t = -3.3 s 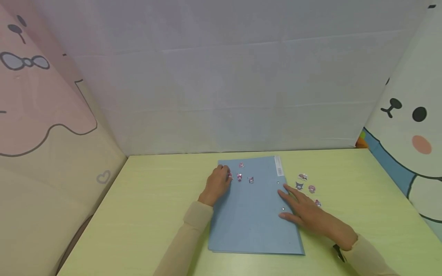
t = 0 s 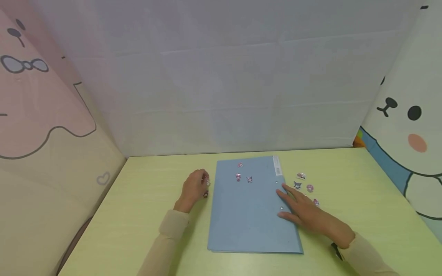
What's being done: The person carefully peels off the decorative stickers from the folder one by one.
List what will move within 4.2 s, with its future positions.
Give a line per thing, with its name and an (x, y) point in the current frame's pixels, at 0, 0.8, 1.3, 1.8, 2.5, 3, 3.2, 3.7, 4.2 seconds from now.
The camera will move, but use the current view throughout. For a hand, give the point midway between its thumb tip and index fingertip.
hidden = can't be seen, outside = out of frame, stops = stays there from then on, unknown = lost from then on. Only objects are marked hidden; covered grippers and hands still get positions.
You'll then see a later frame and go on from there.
pink and white cartoon sticker: (208, 182) (202, 185) (201, 186) (200, 185) hidden hidden hidden hidden (199, 184)
left hand: (206, 179) (199, 183) (199, 181) (197, 183) (200, 181) (207, 178) (209, 178) (216, 177) (223, 177)

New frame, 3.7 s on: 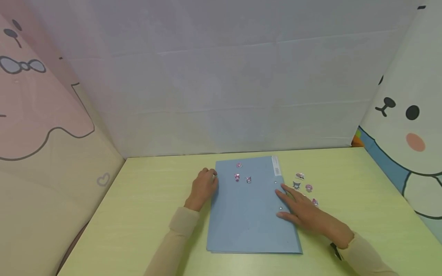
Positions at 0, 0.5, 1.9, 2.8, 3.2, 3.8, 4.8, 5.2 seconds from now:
dark pink cartoon sticker: (237, 178) (237, 178) (237, 177) (237, 178) (236, 177) (231, 180) (216, 185) (212, 186)
left hand: (215, 177) (222, 177) (235, 178) (236, 175) (235, 176) (229, 178) (214, 183) (209, 185)

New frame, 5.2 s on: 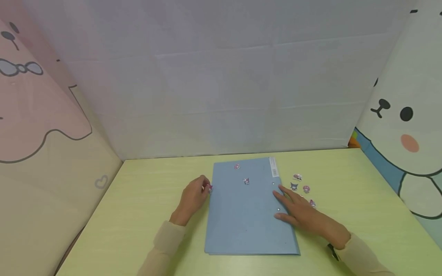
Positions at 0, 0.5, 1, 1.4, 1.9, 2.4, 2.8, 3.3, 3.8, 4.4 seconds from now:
dark pink cartoon sticker: (210, 188) (203, 190) (197, 193) (193, 197) (192, 198) (192, 199) hidden hidden hidden hidden
left hand: (207, 186) (201, 187) (194, 191) (191, 195) (192, 197) (192, 199) (193, 195) (199, 189) (204, 184) (213, 177)

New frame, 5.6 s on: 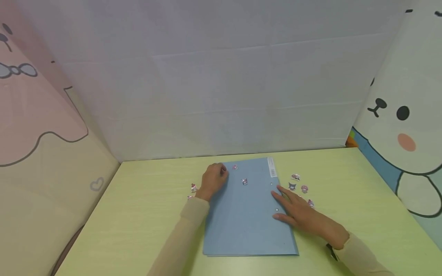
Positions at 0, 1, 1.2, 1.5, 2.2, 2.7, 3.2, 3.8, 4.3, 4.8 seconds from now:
small light pink sticker: (235, 167) (235, 167) (235, 167) (236, 167) (235, 167) (236, 167) (234, 169) (231, 173) (227, 176) (223, 182)
left hand: (225, 172) (232, 169) (232, 169) (233, 168) (233, 167) (232, 167) (231, 170) (228, 173) (224, 177) (220, 182)

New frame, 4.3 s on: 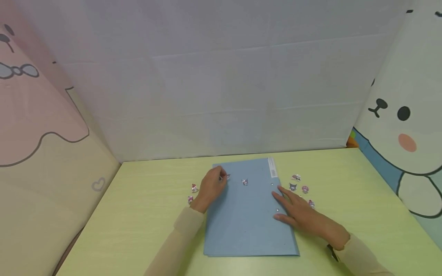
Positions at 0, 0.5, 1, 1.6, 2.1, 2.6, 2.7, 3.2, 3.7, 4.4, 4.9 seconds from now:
small light pink sticker: (228, 176) (223, 182) (218, 188) (212, 195) (205, 202) (201, 208) (201, 209) (201, 211) hidden hidden hidden
left hand: (225, 177) (220, 183) (216, 188) (209, 193) (203, 200) (199, 207) (199, 209) (200, 212) (203, 206) (211, 197) (217, 192)

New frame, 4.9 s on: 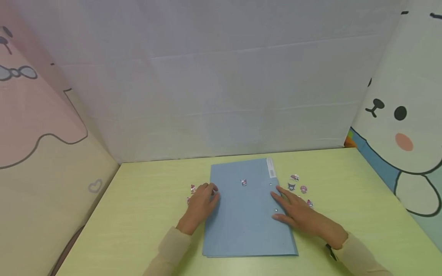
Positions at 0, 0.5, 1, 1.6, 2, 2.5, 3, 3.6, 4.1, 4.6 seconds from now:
left hand: (216, 193) (223, 188) (229, 185) (236, 183) (241, 182) (242, 183) (241, 182) (240, 182) (237, 182) (233, 184)

